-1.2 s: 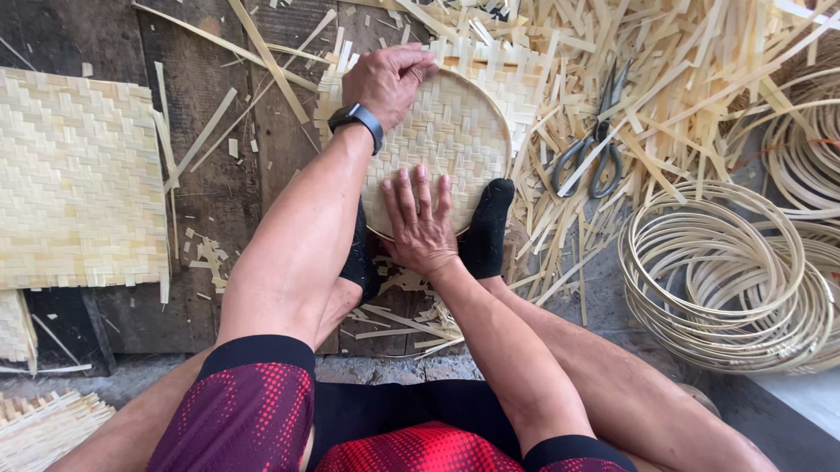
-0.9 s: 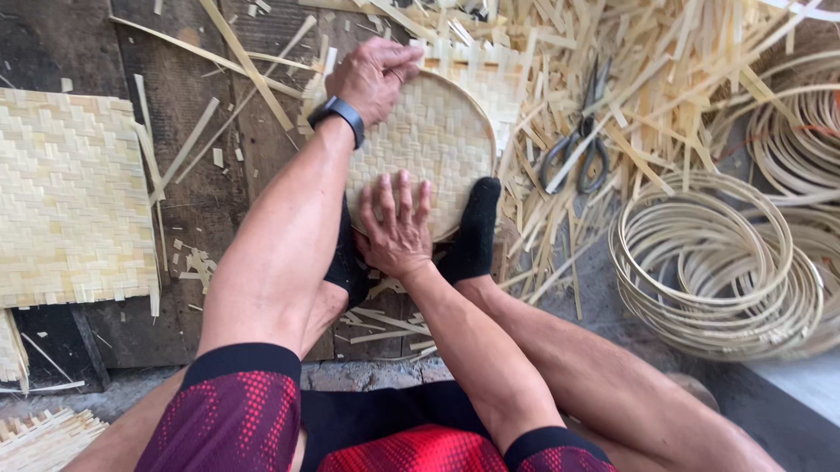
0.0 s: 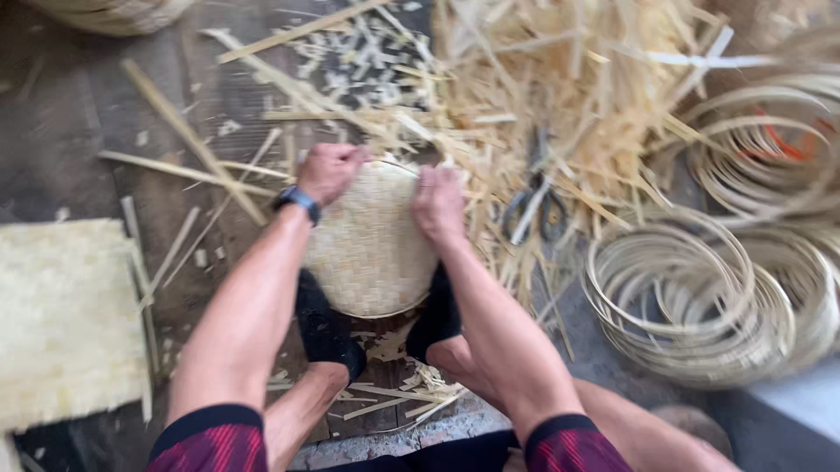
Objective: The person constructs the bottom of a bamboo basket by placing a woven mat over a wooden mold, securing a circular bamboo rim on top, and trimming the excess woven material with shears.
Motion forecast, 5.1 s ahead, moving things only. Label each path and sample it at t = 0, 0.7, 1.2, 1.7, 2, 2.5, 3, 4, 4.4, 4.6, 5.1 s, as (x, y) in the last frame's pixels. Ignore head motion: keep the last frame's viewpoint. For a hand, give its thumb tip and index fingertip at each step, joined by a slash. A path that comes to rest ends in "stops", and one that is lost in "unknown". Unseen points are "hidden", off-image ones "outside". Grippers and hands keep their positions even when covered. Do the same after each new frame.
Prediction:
woven bamboo mat with circular rim: (373, 239) (391, 228) (403, 287) (374, 287) (392, 285) (395, 277) (402, 272) (398, 280) (398, 283) (395, 275) (408, 263)
round wooden mold with block handle: hidden hidden (404, 276) (376, 284) (393, 285) (396, 275) (403, 272) (400, 279) (399, 281) (397, 275) (410, 261)
metal shears: (537, 184) (537, 184) (537, 184) (537, 203) (550, 262) (486, 249) (466, 234) (473, 231) (464, 224) (463, 225) (444, 205)
left hand: (367, 151)/(362, 163) (386, 192)/(354, 172) (381, 329)/(394, 318) (409, 310)/(346, 247) (419, 315)/(388, 251) (439, 292)/(372, 242) (433, 297)/(393, 232) (411, 321)/(420, 243) (420, 318)/(422, 250) (439, 281)/(373, 236) (433, 301)/(427, 231)
right hand: (422, 167)/(419, 174) (506, 179)/(501, 170) (573, 255)/(578, 256) (526, 252)/(547, 237) (531, 290)/(547, 290) (492, 274)/(516, 249) (485, 246)/(507, 235) (490, 242)/(508, 235) (488, 236)/(502, 226) (484, 239)/(503, 221) (486, 228)/(500, 207)

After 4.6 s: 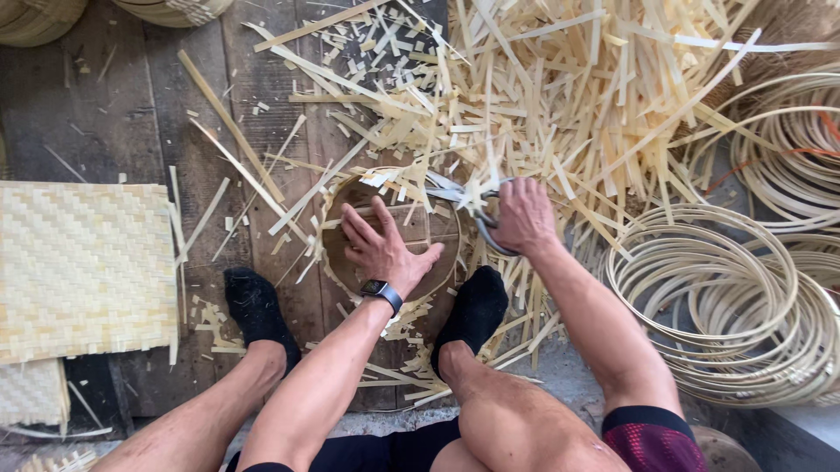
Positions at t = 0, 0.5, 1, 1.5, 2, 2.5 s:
round wooden mold with block handle: (392, 236) (406, 223) (399, 231) (404, 225) (400, 233) (396, 234)
metal shears: (472, 201) (460, 178) (460, 190) (475, 199) (482, 195) (485, 194)
left hand: (435, 248)/(371, 195) (428, 266)/(424, 195) (394, 288)/(438, 225) (436, 258)/(406, 186) (413, 281)/(427, 205) (430, 246)/(383, 192)
right hand: (487, 212)/(510, 196) (490, 201)/(508, 181) (488, 190)/(501, 180) (497, 194)/(512, 192) (512, 193)/(516, 191) (498, 209)/(521, 195)

